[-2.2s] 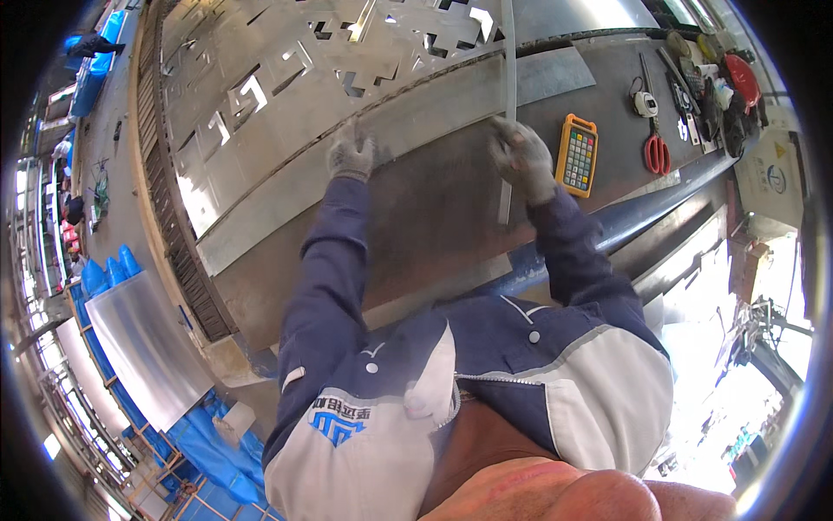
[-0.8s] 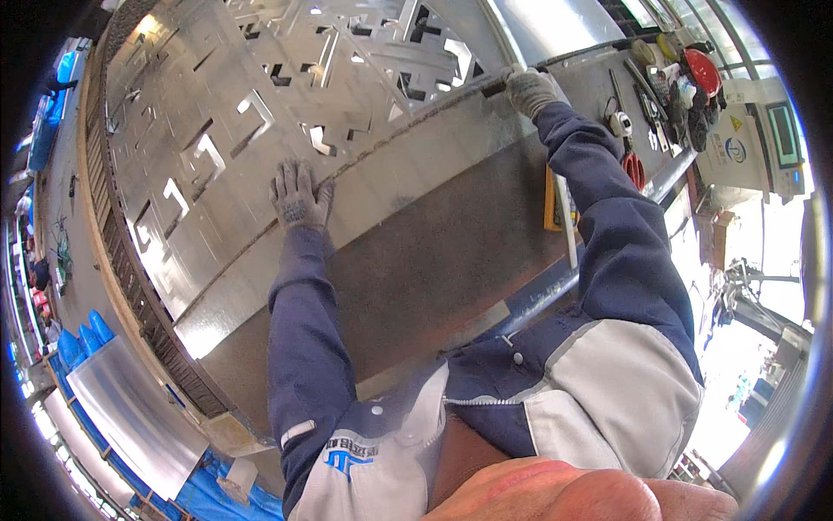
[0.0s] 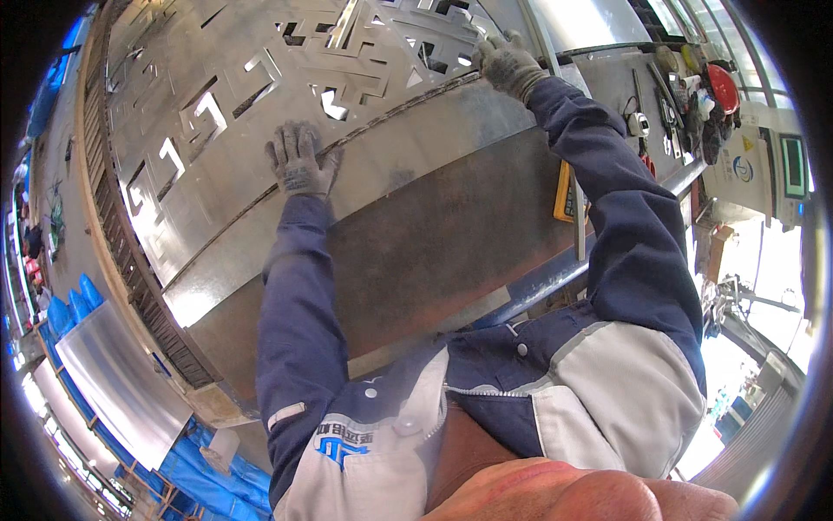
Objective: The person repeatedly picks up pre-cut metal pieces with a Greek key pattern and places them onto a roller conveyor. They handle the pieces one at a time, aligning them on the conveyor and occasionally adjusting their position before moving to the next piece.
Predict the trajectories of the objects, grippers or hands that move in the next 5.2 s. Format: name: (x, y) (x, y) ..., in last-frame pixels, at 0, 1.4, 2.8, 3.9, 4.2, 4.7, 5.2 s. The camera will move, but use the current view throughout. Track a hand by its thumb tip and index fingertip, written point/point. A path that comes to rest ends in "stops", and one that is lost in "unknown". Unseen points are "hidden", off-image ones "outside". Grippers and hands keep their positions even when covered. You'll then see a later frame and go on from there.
cut-out metal sheet skeleton: (299, 65) (269, 46) (256, 69) (215, 136) (213, 126) (208, 136) (199, 121)
Greek key metal strip: (146, 117) (146, 117) (146, 117) (153, 170) (144, 157) (136, 158) (128, 153)
Greek key metal strip: (247, 52) (247, 52) (247, 52) (265, 36) (263, 20) (262, 38) (247, 26)
left hand: (336, 148)/(307, 124) (308, 140)/(304, 115) (278, 288)/(253, 276) (159, 289)/(165, 286) (150, 257)/(159, 264) (123, 262)/(127, 262) (109, 259)/(119, 261)
right hand: (488, 62)/(480, 54) (514, 8)/(528, 8) (296, 97)/(290, 89) (317, 123)/(307, 127) (306, 115)/(297, 113) (301, 122)/(293, 118) (302, 113)/(296, 112)

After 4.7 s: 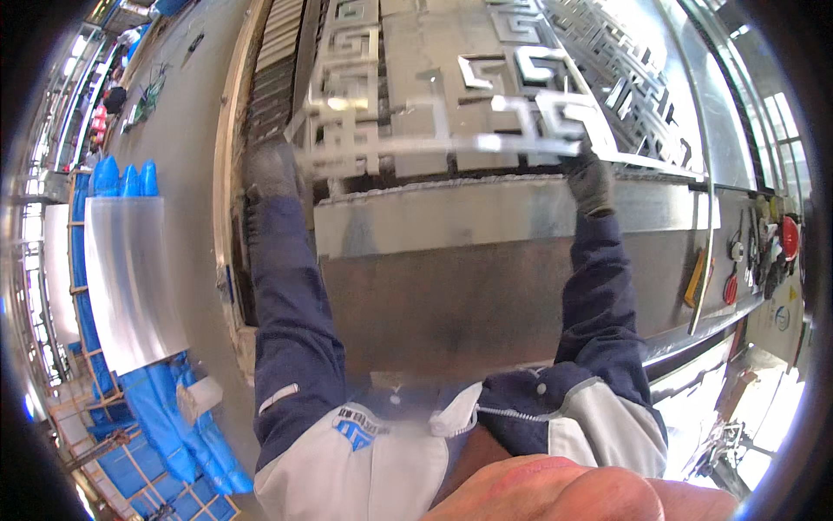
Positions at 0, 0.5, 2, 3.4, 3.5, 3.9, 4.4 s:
cut-out metal sheet skeleton: (514, 98) (515, 81) (517, 90) (516, 100) (516, 107) (479, 96) (456, 138)
Greek key metal strip: (349, 65) (343, 54) (355, 52) (361, 82) (363, 88) (379, 83) (417, 68)
Greek key metal strip: (534, 55) (527, 36) (540, 52) (544, 51) (540, 52) (501, 49) (501, 49)
left hand: (287, 143)/(287, 148) (280, 126)/(284, 139) (305, 141)/(299, 154) (328, 160)/(335, 166) (332, 161)/(340, 167) (330, 163)/(337, 165) (356, 178)/(367, 184)
right hand: (585, 145)/(576, 137) (583, 138)/(572, 134) (593, 129)/(586, 122) (606, 156)/(599, 161) (593, 162)/(595, 170) (415, 94)/(412, 84) (411, 60)/(422, 55)

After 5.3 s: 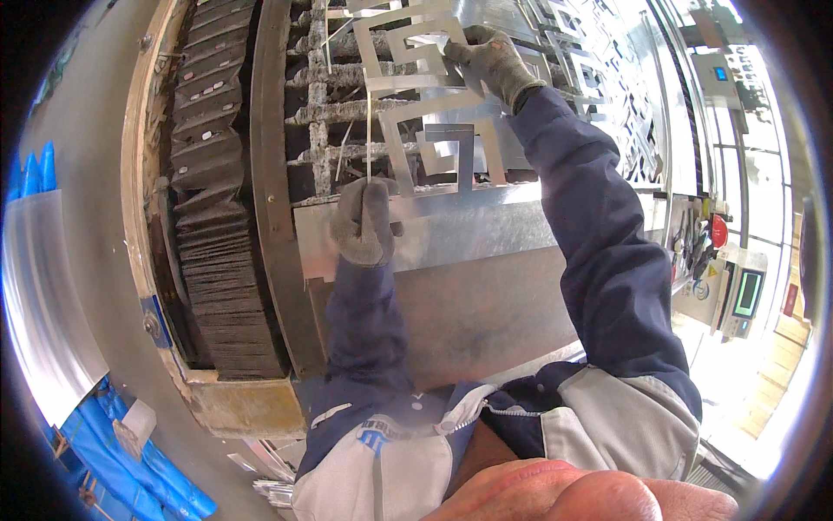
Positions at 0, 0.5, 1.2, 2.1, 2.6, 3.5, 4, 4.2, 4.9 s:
cut-out metal sheet skeleton: (508, 163) (501, 155) (503, 155) (503, 155) (503, 155) (511, 154) (506, 159) (511, 162) (575, 210)
Greek key metal strip: (414, 52) (408, 42) (401, 35) (409, 16) (430, 39) (433, 22) (423, 20) (441, 33) (483, 39)
left hand: (372, 180)/(383, 183) (375, 171)/(381, 174) (387, 63)/(364, 73) (415, 41)/(401, 57) (422, 44)/(402, 56) (453, 49)/(436, 50) (450, 58)/(433, 52) (441, 45)/(425, 57) (431, 22)/(403, 36)
right hand: (446, 52)/(454, 47) (442, 37)/(443, 33) (435, 35)/(435, 21) (439, 28)/(436, 17) (454, 30)/(453, 19) (441, 29)/(437, 20) (451, 22)/(446, 12) (489, 37)/(484, 21) (547, 106)/(532, 79)

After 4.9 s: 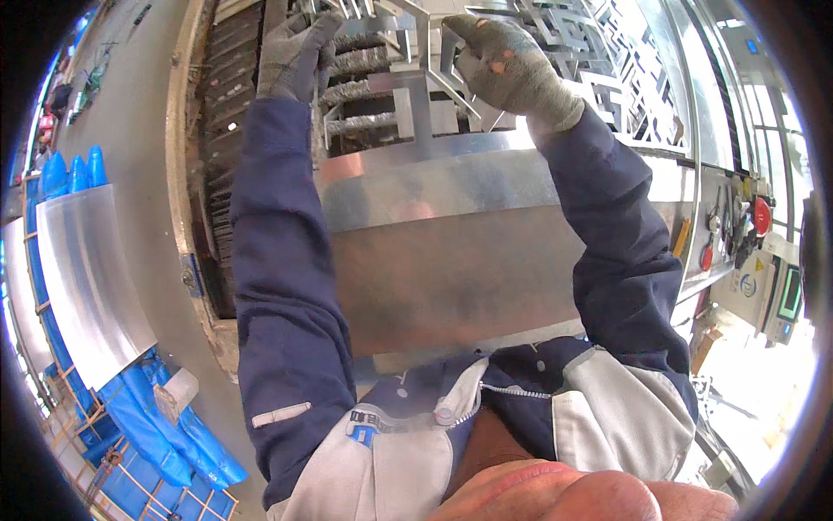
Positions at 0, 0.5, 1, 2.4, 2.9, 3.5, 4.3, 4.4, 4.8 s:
cut-out metal sheet skeleton: (482, 137) (525, 107) (476, 115) (379, 26) stops
Greek key metal strip: (391, 16) outside (364, 13) (390, 2) (379, 107) (345, 183) (273, 393) (273, 391) (241, 375)
left hand: (342, 17)/(334, 32) outside/(322, 5) outside (398, 84)/(394, 87) (317, 117)/(327, 109) (323, 337)/(302, 309) (257, 429)/(256, 423) (258, 428)/(257, 423) (224, 404)/(224, 399)
right hand: (469, 55)/(449, 35) (461, 7)/(437, 2) (393, 8)/(381, 6) (486, 36)/(443, 13) (522, 334)/(500, 303) (532, 368)/(514, 366) (277, 474)/(268, 473) (271, 475)/(263, 474) (200, 452)/(193, 455)

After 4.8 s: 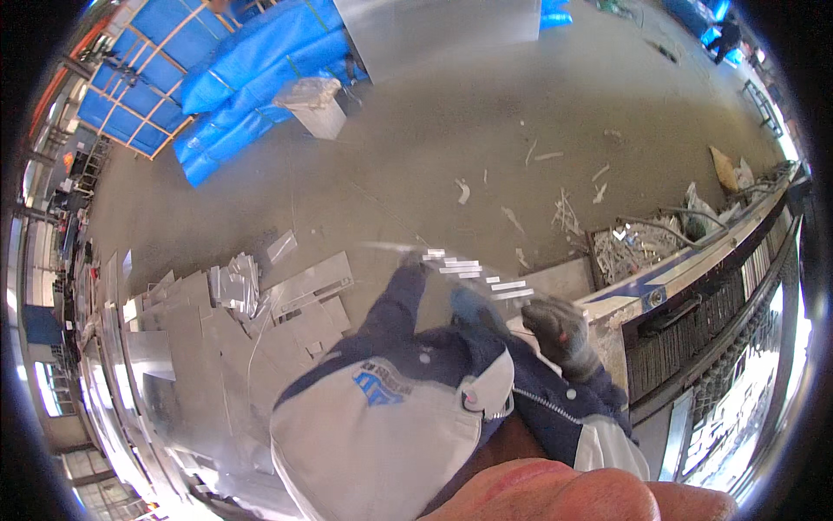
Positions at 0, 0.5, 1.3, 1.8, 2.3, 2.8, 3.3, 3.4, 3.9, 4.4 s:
Greek key metal strip: (449, 264) (448, 123) (439, 57) (461, 70) (493, 76) stops
left hand: (417, 244)/(420, 243) (392, 144)/(397, 146) (374, 65)/(371, 77) outside outside outside (550, 252)/(563, 259) (548, 286)/(564, 293) (572, 356)/(594, 352) (569, 344)/(590, 340)
right hand: (529, 325)/(530, 313) (472, 69)/(464, 66) outside (514, 20)/(516, 20) (527, 134)/(527, 139) (442, 195)/(445, 201) (437, 301)/(442, 307) (446, 324)/(451, 329) (509, 409)/(518, 409) (627, 456)/(638, 454)

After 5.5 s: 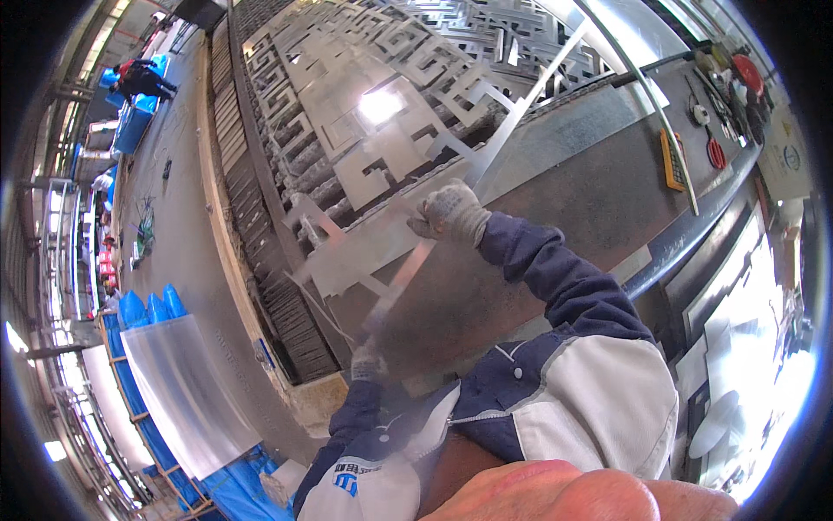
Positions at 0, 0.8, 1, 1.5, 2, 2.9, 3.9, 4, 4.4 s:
cut-out metal sheet skeleton: (449, 143) (469, 114) (514, 85) (488, 27) (455, 30) (464, 44) (414, 28) (413, 32) (425, 46)
Greek key metal strip: (423, 63) (423, 63) (423, 63) (446, 62) (410, 66) (418, 63) (415, 31) (417, 51) (426, 63)
left hand: (388, 349)/(383, 331) (480, 252)/(479, 211) (527, 249)/(527, 217) (478, 96)/(470, 105) (413, 94)/(415, 102) (428, 93)/(423, 92) (435, 93)/(430, 85) (432, 93)/(430, 88) (445, 108)/(452, 114)
right hand: (413, 222)/(432, 215) (502, 157)/(514, 147) (548, 163)/(552, 156) (543, 179)/(546, 165) (535, 168)/(541, 153) (510, 158)/(508, 148) (513, 153)/(519, 148) (512, 149)/(514, 142) (504, 152)/(503, 142)

